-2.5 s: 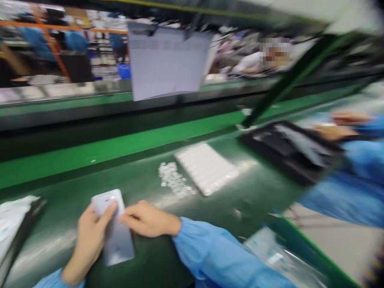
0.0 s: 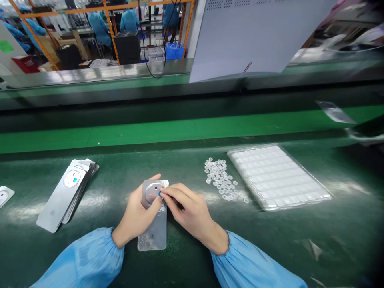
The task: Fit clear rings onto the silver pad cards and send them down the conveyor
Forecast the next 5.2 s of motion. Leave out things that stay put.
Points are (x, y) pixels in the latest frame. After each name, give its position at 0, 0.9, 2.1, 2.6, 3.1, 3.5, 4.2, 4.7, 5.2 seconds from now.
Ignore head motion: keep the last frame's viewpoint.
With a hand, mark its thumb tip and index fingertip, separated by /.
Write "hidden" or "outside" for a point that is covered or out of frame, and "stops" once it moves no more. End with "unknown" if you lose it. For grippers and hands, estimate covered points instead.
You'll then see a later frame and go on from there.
silver pad card: (154, 216) (152, 216) (156, 210) (179, 201) (181, 219) (185, 224) (193, 242) (195, 245) (194, 245)
small clear ring: hidden hidden hidden hidden (253, 197) (248, 192) (202, 222) (204, 225) (202, 221)
left hand: (161, 195)/(160, 177) (150, 188)/(156, 176) (153, 182)/(149, 169) (162, 183)/(153, 161) (168, 184)/(164, 169) (175, 190)/(170, 173) (200, 224)/(204, 215) (202, 226)/(206, 219) (204, 230)/(202, 211)
right hand: (165, 194)/(159, 192) (165, 196)/(161, 197) outside/(348, 265) (178, 220)/(161, 198) (257, 202)/(248, 195) (249, 194)/(241, 200) (207, 221)/(203, 231) (204, 231)/(205, 234) (206, 224)/(205, 230)

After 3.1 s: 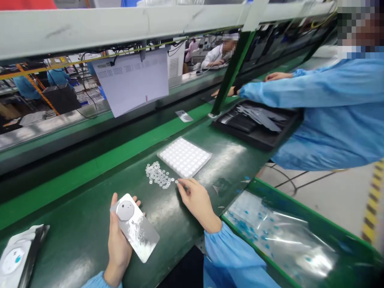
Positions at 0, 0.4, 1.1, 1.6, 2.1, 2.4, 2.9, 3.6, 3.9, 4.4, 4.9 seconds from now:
silver pad card: (136, 228) (142, 229) (161, 239) (162, 241) (163, 241) (161, 242) (160, 242) (161, 242) (161, 241) stops
small clear ring: (176, 182) (173, 180) (147, 219) (149, 221) (148, 219) (149, 220) (149, 223) (148, 225) (146, 223) (146, 221) (144, 220)
left hand: (112, 206)/(114, 195) (119, 207)/(120, 197) (149, 223)/(148, 214) (150, 223)/(149, 216) (152, 225)/(147, 212) (148, 222)/(150, 219) (147, 225)/(150, 224) (151, 226)/(150, 222) (155, 230)/(148, 215) (155, 232)/(145, 208) (144, 222)/(130, 198)
right hand: (178, 184)/(175, 182) (172, 181)/(174, 188) (144, 216)/(151, 226) (147, 225)/(153, 228) (148, 219)/(153, 225) (146, 221)/(153, 228) (144, 223)/(157, 236) (143, 226)/(153, 232) (147, 221)/(153, 231) (146, 221)/(150, 227) (142, 218)/(152, 217)

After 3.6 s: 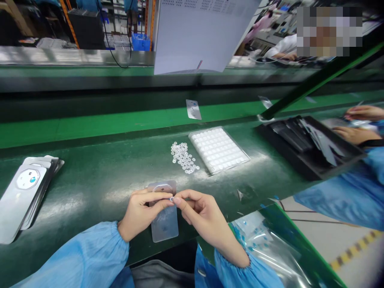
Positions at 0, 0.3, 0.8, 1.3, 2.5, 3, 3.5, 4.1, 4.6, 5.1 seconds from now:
silver pad card: (164, 213) (161, 213) (156, 213) (157, 212) (17, 125) stops
silver pad card: (193, 110) (193, 110) (193, 110) (193, 110) (161, 115) (150, 113) (138, 111) (102, 194) (112, 186) (110, 190)
small clear ring: (172, 199) (170, 196) (168, 194) (166, 192) hidden hidden hidden hidden hidden hidden
left hand: (173, 201)/(174, 197) (174, 205)/(171, 189) (175, 207)/(168, 181) (169, 195)/(150, 164) unknown
right hand: (172, 199)/(173, 207) (174, 196)/(173, 206) (169, 194)/(169, 201) (167, 190)/(174, 193) (165, 123)/(169, 120) unknown

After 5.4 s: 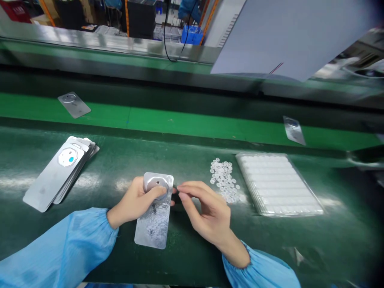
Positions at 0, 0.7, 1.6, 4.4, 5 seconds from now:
silver pad card: (154, 210) (153, 213) (153, 217) outside hidden
silver pad card: (294, 130) (294, 130) (294, 130) (294, 130) (274, 99)
left hand: (171, 188)/(169, 194) (169, 192)/(171, 197) (156, 185)/(170, 188) unknown
right hand: (184, 196)/(177, 192) (174, 196)/(167, 190) (171, 196)/(165, 194) outside (210, 119)/(220, 121)

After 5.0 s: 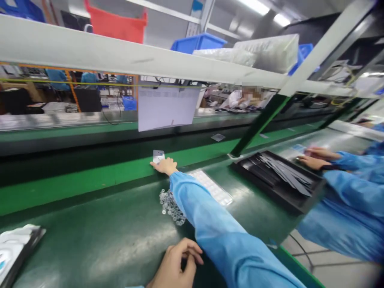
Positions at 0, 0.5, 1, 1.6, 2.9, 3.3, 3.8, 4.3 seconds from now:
silver pad card: (158, 158) (133, 163) (90, 269) (108, 253) (108, 257) (110, 260) (121, 250) (121, 251)
left hand: (196, 257)/(201, 255) (108, 219)/(107, 210) (119, 231)/(121, 212) (133, 234)/(134, 223) (119, 226)/(133, 222) (121, 227)/(134, 222) (131, 233)/(132, 219) (131, 234)/(135, 220)
right hand: (152, 164)/(160, 163) (135, 161)/(138, 160) (123, 249)/(126, 263) (137, 237)/(129, 235) (139, 235)/(135, 241) (136, 237)/(131, 231) (139, 226)/(137, 218) (139, 231)/(133, 232)

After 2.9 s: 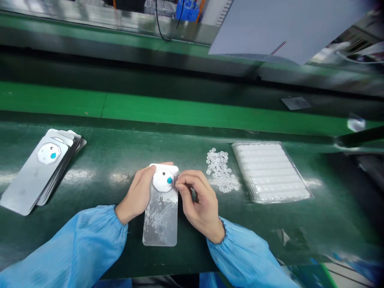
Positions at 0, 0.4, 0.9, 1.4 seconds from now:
silver pad card: (161, 206) (162, 205) (171, 199) (172, 200)
left hand: (158, 165)/(172, 166) (160, 166)/(173, 166) (172, 178)/(172, 163) (173, 179)/(176, 165)
right hand: (181, 183)/(176, 187) (175, 182)/(172, 176) (183, 174)/(180, 164) (181, 178)/(174, 177)

